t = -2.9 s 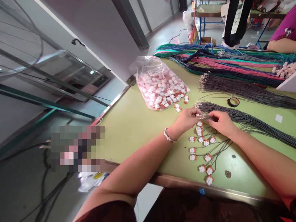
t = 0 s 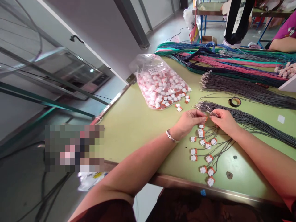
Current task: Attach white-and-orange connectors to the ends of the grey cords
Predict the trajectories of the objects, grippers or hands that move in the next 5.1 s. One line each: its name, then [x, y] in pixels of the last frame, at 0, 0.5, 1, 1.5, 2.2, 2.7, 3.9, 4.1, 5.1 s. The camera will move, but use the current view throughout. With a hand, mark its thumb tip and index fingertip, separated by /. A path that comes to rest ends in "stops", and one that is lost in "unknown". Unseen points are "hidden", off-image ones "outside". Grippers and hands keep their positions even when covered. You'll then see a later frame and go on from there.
white-and-orange connector: [204, 118] [203, 128] [203, 128] [203, 128] [203, 128] [203, 128] hidden hidden hidden
white-and-orange connector: [179, 109] [181, 109] [204, 116] [203, 117] [204, 117] [206, 118] [202, 126] stops
white-and-orange connector: [178, 105] [178, 105] [178, 105] [178, 105] [178, 105] [178, 105] [181, 104] [183, 107] [203, 118]
left hand: [208, 119]/[205, 118] [183, 110]/[184, 109] [206, 117]/[206, 114] [205, 117]/[205, 115] [206, 118]/[205, 116] [210, 121]/[209, 118] [181, 106]/[185, 107] [184, 108]/[186, 108] [206, 115]/[202, 115]
right hand: [209, 117]/[211, 119] [211, 115]/[210, 112] [210, 117]/[210, 120] [212, 119]/[212, 122] [211, 119]/[212, 123] [211, 120]/[213, 123] [210, 115]/[211, 114] [210, 116]/[212, 117] [209, 117]/[212, 119]

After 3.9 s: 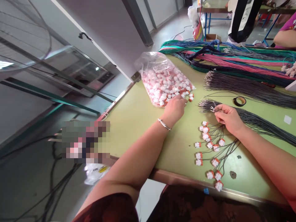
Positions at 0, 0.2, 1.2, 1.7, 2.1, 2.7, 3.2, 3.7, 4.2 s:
white-and-orange connector: [185, 102] [186, 105] [207, 116] [209, 116] [210, 117] [206, 125] stops
white-and-orange connector: [191, 99] [191, 99] [191, 99] [191, 99] [191, 99] [192, 99] [195, 107] [205, 114] [207, 114]
left hand: [184, 104]/[188, 105] [187, 106]/[190, 107] [209, 114]/[206, 114] [212, 116]/[209, 116] [214, 119]/[210, 118] [196, 101]/[197, 99] [195, 105]/[197, 101] [206, 111]/[206, 111] [206, 112]/[205, 111]
right hand: [214, 114]/[214, 113] [214, 114]/[216, 116] [213, 115]/[215, 118] [213, 116]/[214, 117] [213, 119]/[214, 120] [214, 111]/[212, 111] [213, 115]/[214, 117] [211, 115]/[215, 120] [212, 116]/[215, 122]

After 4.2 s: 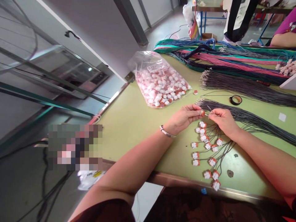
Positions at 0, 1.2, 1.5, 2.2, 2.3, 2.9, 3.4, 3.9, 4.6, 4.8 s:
white-and-orange connector: [203, 113] [206, 115] [206, 118] [202, 125] [202, 125] [202, 125] [202, 125] [202, 125] hidden hidden
white-and-orange connector: [196, 92] [196, 92] [196, 92] [198, 92] [197, 92] [204, 113] [204, 115] [206, 116] [207, 118] [205, 133]
left hand: [202, 112]/[201, 111] [208, 118]/[203, 118] [208, 121]/[204, 122] [198, 94]/[200, 90] [196, 95]/[199, 91] [204, 114]/[206, 110] [207, 116]/[207, 114] [209, 117]/[208, 116] [210, 117]/[209, 117] [210, 132]/[210, 132]
right hand: [208, 115]/[212, 121] [209, 117]/[210, 118] [210, 115]/[211, 116] [213, 110]/[215, 111] [213, 110]/[215, 111] [211, 113]/[213, 115] [211, 115]/[211, 117] [208, 116]/[210, 118] [210, 118]/[211, 119] [211, 111]/[212, 112]

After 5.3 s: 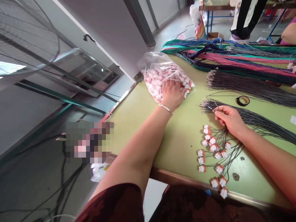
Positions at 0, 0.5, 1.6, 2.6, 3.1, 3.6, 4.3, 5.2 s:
white-and-orange connector: hidden hidden [203, 113] [209, 117] [212, 117] [213, 118] [214, 119] [209, 127]
left hand: [187, 88]/[181, 83] [192, 104]/[191, 98] [206, 112]/[204, 107] [211, 119]/[209, 116] [212, 119]/[211, 118] [212, 121]/[212, 119] [213, 121]/[215, 121] [194, 117]/[196, 118]
right hand: [214, 112]/[214, 113] [214, 116]/[213, 117] [214, 115]/[216, 119] [215, 117]/[217, 122] [216, 116]/[216, 118] [215, 118]/[216, 120] [216, 119]/[217, 121] [211, 117]/[211, 117]

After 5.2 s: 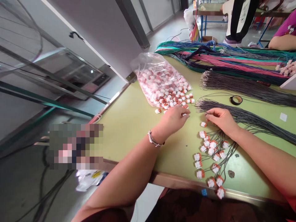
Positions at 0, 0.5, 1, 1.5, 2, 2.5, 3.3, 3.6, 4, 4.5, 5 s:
white-and-orange connector: [186, 114] [202, 115] [204, 117] [206, 116] [208, 118] [210, 143] [205, 130] stops
white-and-orange connector: hidden hidden hidden hidden hidden [187, 112] [196, 113] [201, 115] [201, 116] [204, 119] [202, 117]
left hand: [189, 116]/[191, 117] [203, 114]/[204, 112] [205, 118]/[204, 114] [207, 119]/[205, 119] [209, 122]/[206, 121] [209, 141]/[210, 143] [196, 111]/[196, 111] [200, 115]/[201, 112] [201, 116]/[202, 114] stops
right hand: [206, 116]/[206, 116] [210, 117]/[211, 118] [210, 117]/[211, 119] [210, 119]/[209, 119] [211, 120]/[210, 120] [209, 113]/[210, 112] [208, 114]/[209, 118] [209, 116]/[210, 119] [211, 117]/[211, 120] [208, 121]/[207, 124] [209, 119]/[209, 121]

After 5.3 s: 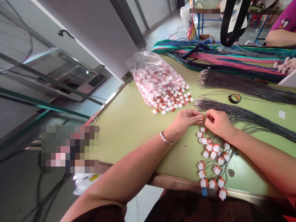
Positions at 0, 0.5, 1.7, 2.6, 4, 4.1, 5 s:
white-and-orange connector: [203, 119] [205, 141] [199, 135] stops
white-and-orange connector: hidden [186, 104] [186, 103] [197, 112] [202, 112] stops
few grey cords with metal tips: hidden [220, 109] [216, 111] [216, 111] [215, 114] stops
left hand: [204, 117]/[202, 116] [208, 135]/[205, 139] [189, 103]/[190, 105] [197, 109]/[200, 109] [203, 113]/[200, 112] [203, 112]/[200, 112] [205, 115]/[202, 114]
right hand: [206, 120]/[206, 121] [210, 111]/[208, 110] [206, 111]/[208, 112] [208, 110]/[209, 113] [207, 116]/[207, 117] [207, 116]/[207, 116] [208, 118]/[209, 117]

